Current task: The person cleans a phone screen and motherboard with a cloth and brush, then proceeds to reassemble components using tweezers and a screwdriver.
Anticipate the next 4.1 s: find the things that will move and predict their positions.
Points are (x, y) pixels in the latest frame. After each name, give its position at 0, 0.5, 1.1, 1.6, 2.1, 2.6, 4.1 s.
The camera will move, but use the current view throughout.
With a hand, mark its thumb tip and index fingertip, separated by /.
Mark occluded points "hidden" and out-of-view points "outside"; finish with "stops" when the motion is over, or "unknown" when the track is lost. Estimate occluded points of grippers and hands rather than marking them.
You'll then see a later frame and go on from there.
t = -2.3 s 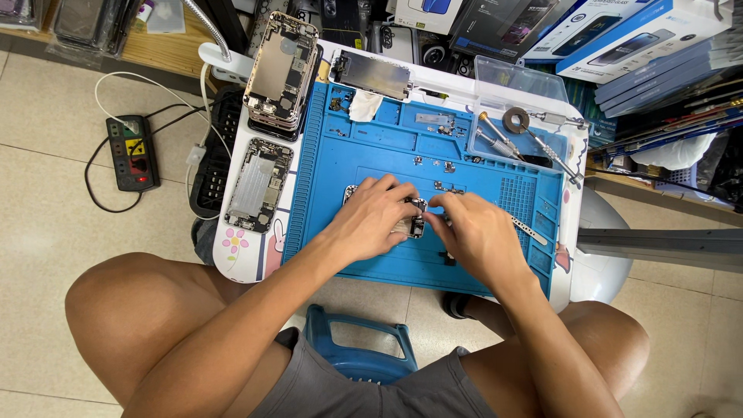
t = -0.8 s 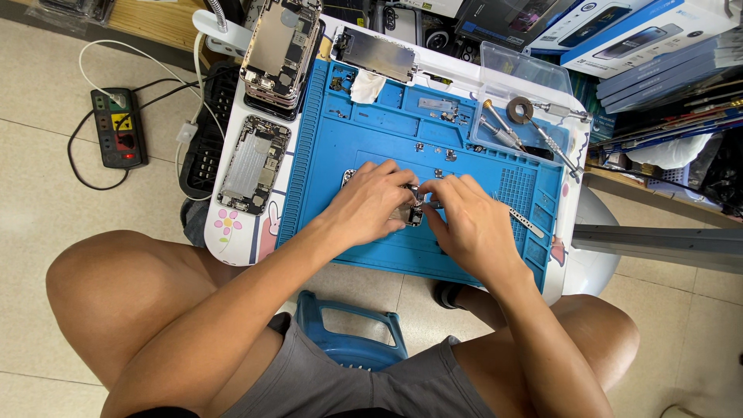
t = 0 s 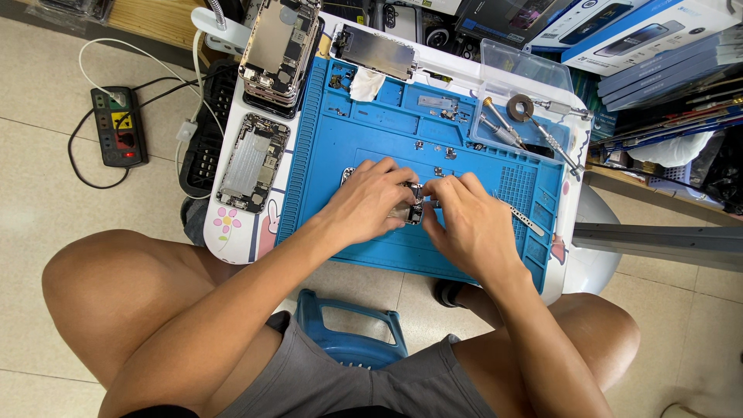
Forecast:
blue-handled precision screwdriver: (432, 203) hidden hidden hidden (496, 191) (598, 130) (567, 120)
right hand: (426, 204)/(426, 194) (429, 199)/(428, 188) (431, 192)/(426, 188) (434, 197)/(427, 183) (478, 181)/(479, 172) (584, 135)/(593, 119) (603, 106)/(597, 102)

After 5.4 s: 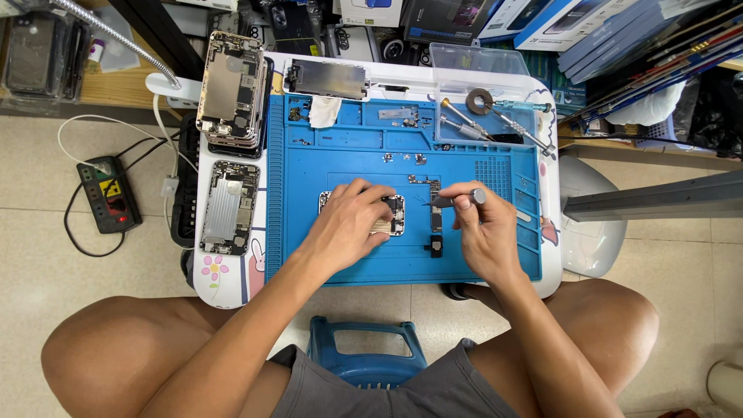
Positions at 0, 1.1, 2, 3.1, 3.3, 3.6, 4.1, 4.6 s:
silver precision screwdriver: (462, 200) (419, 207) (415, 208) (400, 210) stops
left hand: (383, 238)/(385, 221) (383, 237)/(390, 217) (383, 237)/(392, 210) (382, 238)/(389, 206) (383, 238)/(389, 209) (382, 238)/(386, 215) stops
right hand: (463, 192)/(443, 192) (415, 204)/(409, 207) (402, 207)/(405, 201) (407, 202)/(401, 195) (408, 203)/(400, 199) (405, 204)/(398, 194) stops

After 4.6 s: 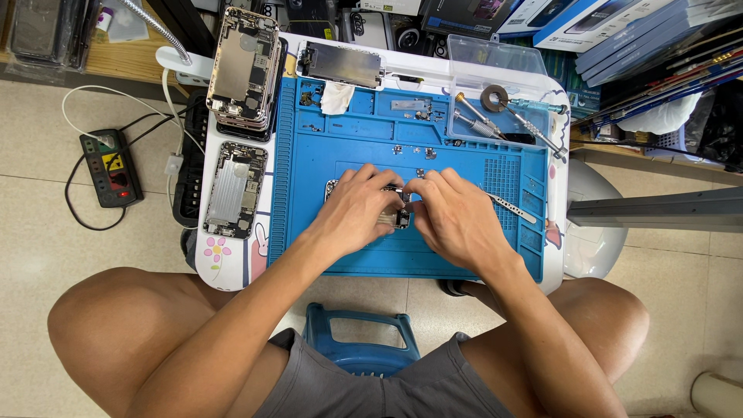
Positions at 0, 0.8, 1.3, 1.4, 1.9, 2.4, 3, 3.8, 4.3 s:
silver precision screwdriver: (411, 206) (411, 205) (411, 206) (411, 206) (419, 205) (443, 198) (549, 130) (543, 102) (541, 96)
right hand: (418, 200)/(409, 187) (419, 202)/(410, 192) (419, 201)/(410, 192) (419, 200)/(410, 191) (416, 204)/(413, 190) (435, 200)/(438, 184) (530, 129)/(547, 120) (542, 107)/(545, 93) (548, 100)/(538, 90)

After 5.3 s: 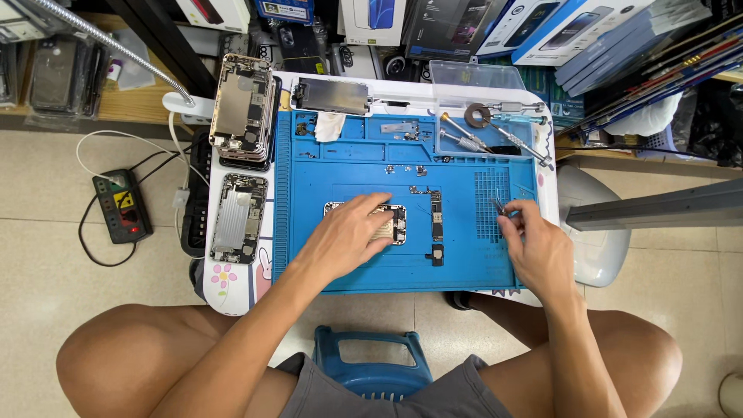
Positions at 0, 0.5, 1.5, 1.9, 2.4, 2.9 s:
metal tweezers: (503, 209) (502, 215) (424, 234) (421, 235) stops
right hand: (499, 221)/(505, 213) (493, 215)/(493, 207) (410, 231)/(407, 228) stops

